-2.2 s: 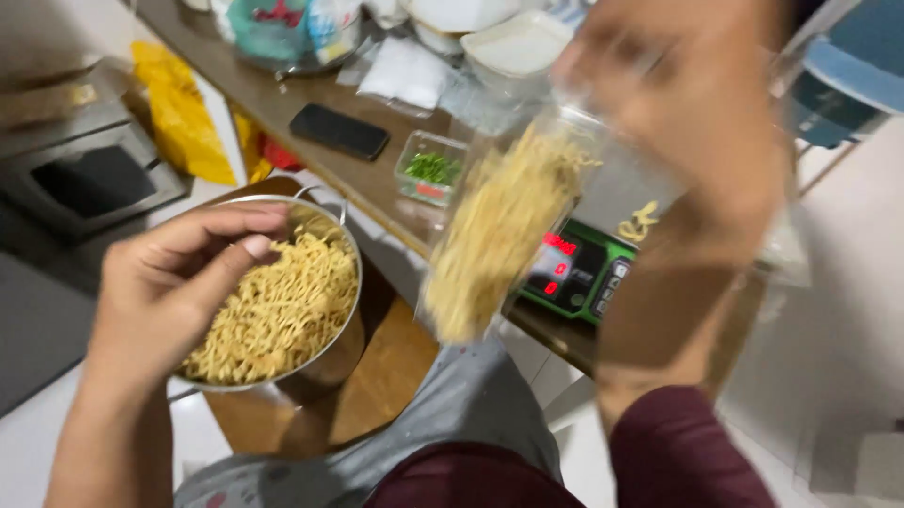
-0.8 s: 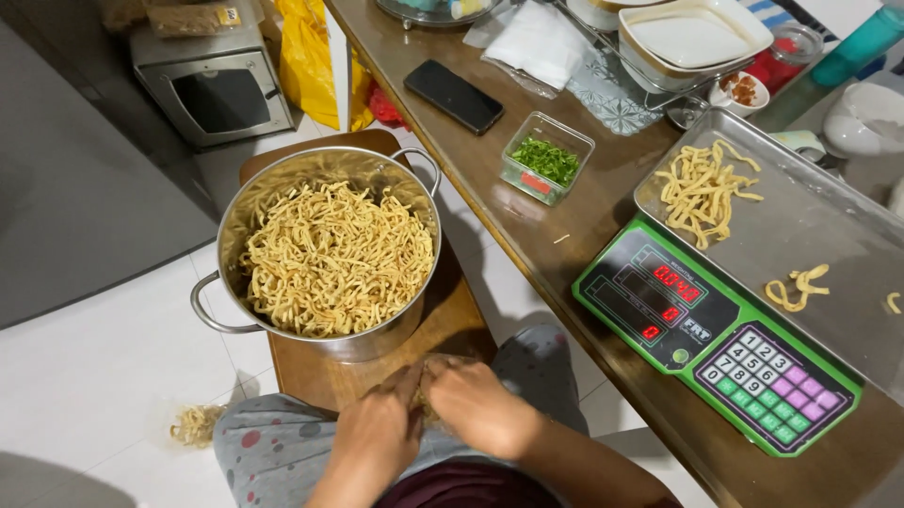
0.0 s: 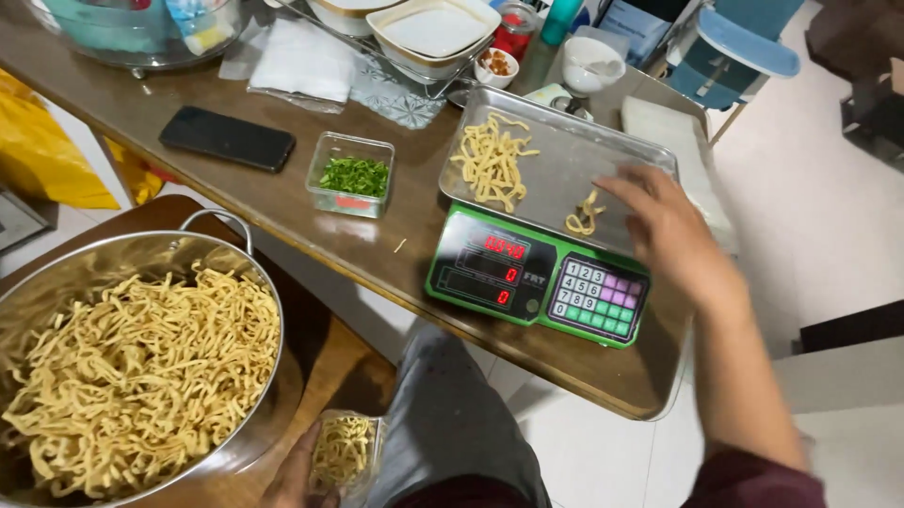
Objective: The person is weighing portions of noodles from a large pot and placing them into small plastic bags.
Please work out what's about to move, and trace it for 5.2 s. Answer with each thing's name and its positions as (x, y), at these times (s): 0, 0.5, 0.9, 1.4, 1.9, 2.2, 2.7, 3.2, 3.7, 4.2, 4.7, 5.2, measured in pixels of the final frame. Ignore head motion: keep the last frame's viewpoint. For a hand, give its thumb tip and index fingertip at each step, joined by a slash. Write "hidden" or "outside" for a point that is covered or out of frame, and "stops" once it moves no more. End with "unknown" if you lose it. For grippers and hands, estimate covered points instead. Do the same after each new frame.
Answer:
small clump of noodles: hidden hidden hidden hidden hidden hidden hidden hidden hidden (518, 146) (546, 115) (550, 106)
left hand: (332, 495)/(311, 416) (335, 489)/(316, 411) (343, 492)/(324, 409) (376, 491)/(334, 408) (363, 487)/(320, 402) (365, 485)/(320, 402) (362, 486)/(321, 403) (363, 486)/(315, 406) (361, 483)/(315, 406) (363, 482)/(320, 402) stops
right hand: (637, 223)/(599, 183) (587, 223)/(573, 213) (575, 203)/(573, 192) (413, 407)/(385, 399) (600, 229)/(577, 196) (591, 214)/(584, 211) (370, 449)/(352, 426) (580, 180)/(499, 147) (526, 178)/(501, 151) (522, 171)/(499, 161) (548, 133)/(538, 108) (543, 125)/(544, 98)

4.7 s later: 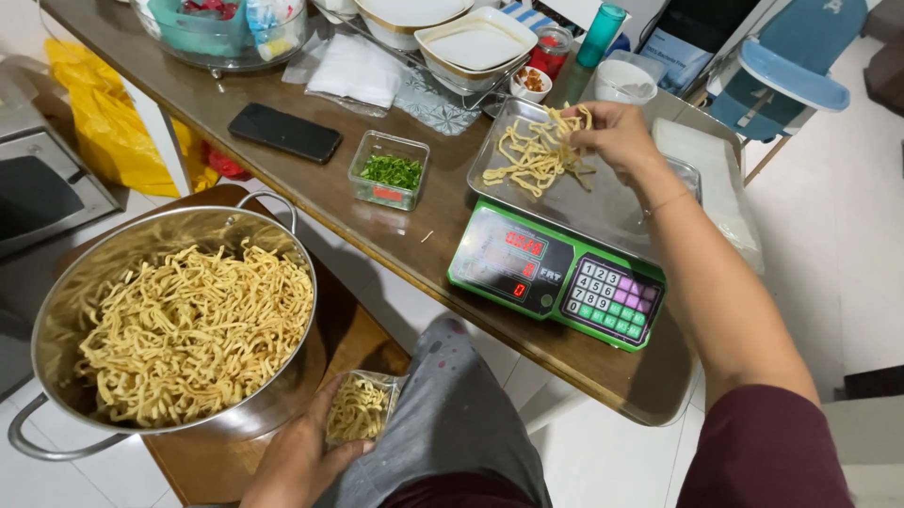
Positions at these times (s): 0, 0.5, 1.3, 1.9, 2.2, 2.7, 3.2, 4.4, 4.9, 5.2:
small clump of noodles: (569, 124) (571, 113) (351, 395) hidden hidden hidden hidden hidden hidden hidden
bunch of long noodles: hidden hidden hidden hidden hidden hidden (549, 156) (578, 131) (599, 103) (598, 98)
left hand: (373, 449)/(344, 368) (373, 449)/(346, 367) (366, 448)/(343, 412) (364, 445)/(338, 373) (303, 447)/(331, 372) (296, 450)/(349, 376) (294, 441)/(337, 368) unknown
right hand: (570, 141)/(562, 118) (563, 130)/(566, 106) (370, 423)/(340, 406) (372, 389)/(362, 398) (460, 324)/(444, 324) (581, 196)/(518, 148) (554, 175)/(535, 152) (576, 142)/(578, 130) (590, 118)/(603, 113) (597, 111)/(606, 108)

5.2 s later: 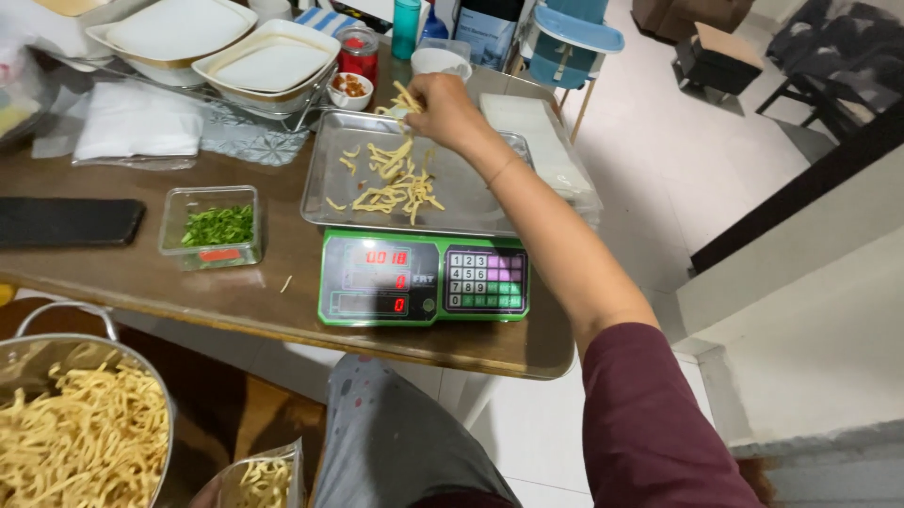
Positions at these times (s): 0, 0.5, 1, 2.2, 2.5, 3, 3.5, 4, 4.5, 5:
clear plastic bag of noodles: hidden (260, 504) outside outside outside outside outside outside outside outside
bunch of long noodles: (404, 104) (398, 107) (224, 380) outside outside outside outside outside outside outside
right hand: (408, 117)/(415, 114) (397, 125)/(409, 116) (251, 367)/(235, 357) outside outside/(195, 501) outside outside outside outside (253, 490)/outside

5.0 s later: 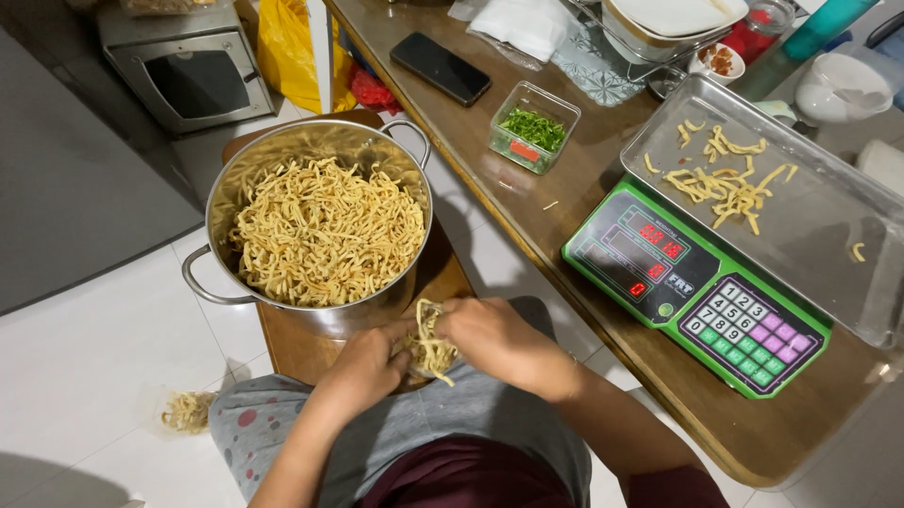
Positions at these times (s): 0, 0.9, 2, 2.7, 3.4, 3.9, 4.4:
clear plastic bag of noodles: (429, 350) (427, 343) (401, 353) (393, 348) (389, 356) stops
left hand: (408, 371)/(424, 337) (398, 360)/(425, 331) (373, 360)/(394, 319) (365, 358)/(389, 321) (352, 356)/(386, 321) (347, 362)/(382, 318) (357, 362)/(383, 319)
right hand: (455, 327)/(439, 332) (446, 331)/(448, 345) (419, 329)/(412, 335) (429, 389)/(416, 361) (405, 353)/(409, 356) (423, 334)/(431, 344) (398, 336)/(402, 342)

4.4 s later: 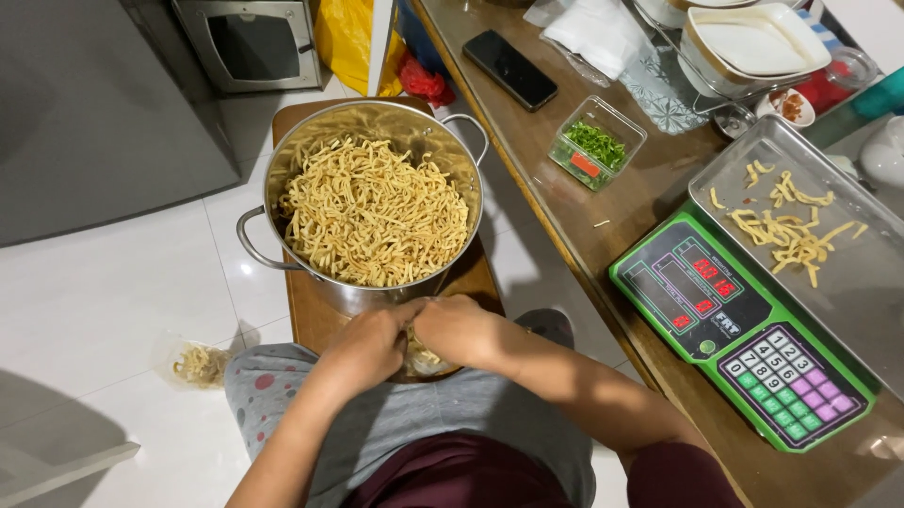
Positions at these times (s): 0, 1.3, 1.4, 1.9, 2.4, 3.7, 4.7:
clear plastic bag of noodles: (424, 349) (430, 340) (431, 334) (444, 330) (440, 346) (445, 345) (441, 357)
pinch of noodles: hidden hidden hidden hidden (807, 243) (873, 230) (436, 334)
left hand: (400, 348)/(429, 310) (405, 349)/(431, 312) (403, 349)/(430, 312) (417, 345)/(433, 295) (428, 385)/(443, 305) (433, 379)/(443, 307) (449, 380)/(447, 315)
right hand: (432, 330)/(436, 336) (444, 344)/(451, 351) (451, 342)/(458, 349) (526, 280)/(505, 259) (804, 277)/(784, 204) (862, 236)/(872, 223) (434, 335)/(427, 315)

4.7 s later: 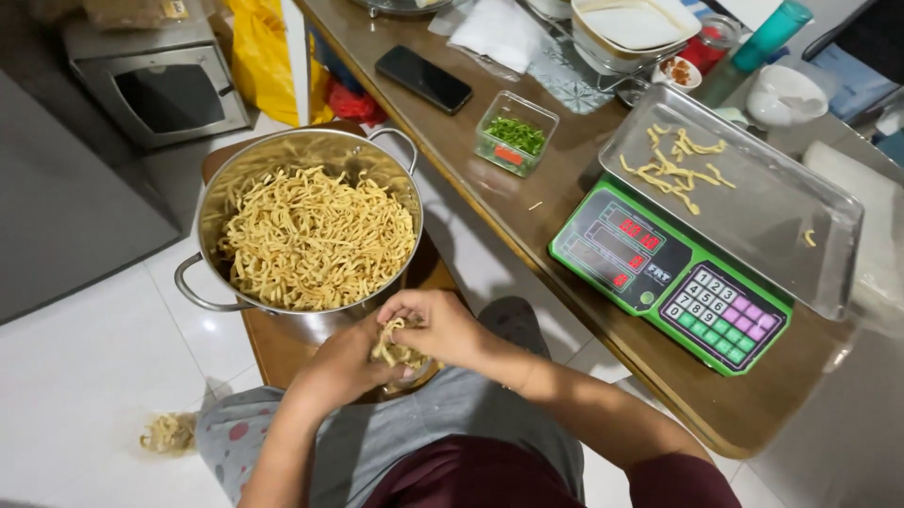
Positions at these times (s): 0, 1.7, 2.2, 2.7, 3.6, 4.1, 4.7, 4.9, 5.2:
clear plastic bag of noodles: (403, 360) (404, 346) (411, 343) (415, 338) (404, 342) (412, 337) (410, 340) (421, 338) (411, 339)
pinch of noodles: hidden hidden hidden (743, 148) (405, 326) hidden hidden hidden hidden
left hand: (413, 380)/(401, 318) (416, 369)/(406, 307) (423, 368)/(413, 298) (416, 375)/(405, 303) (412, 377)/(404, 306) (402, 347)/(401, 307) (333, 378)/(337, 374) (363, 361)/(358, 338) (369, 366)/(369, 358)

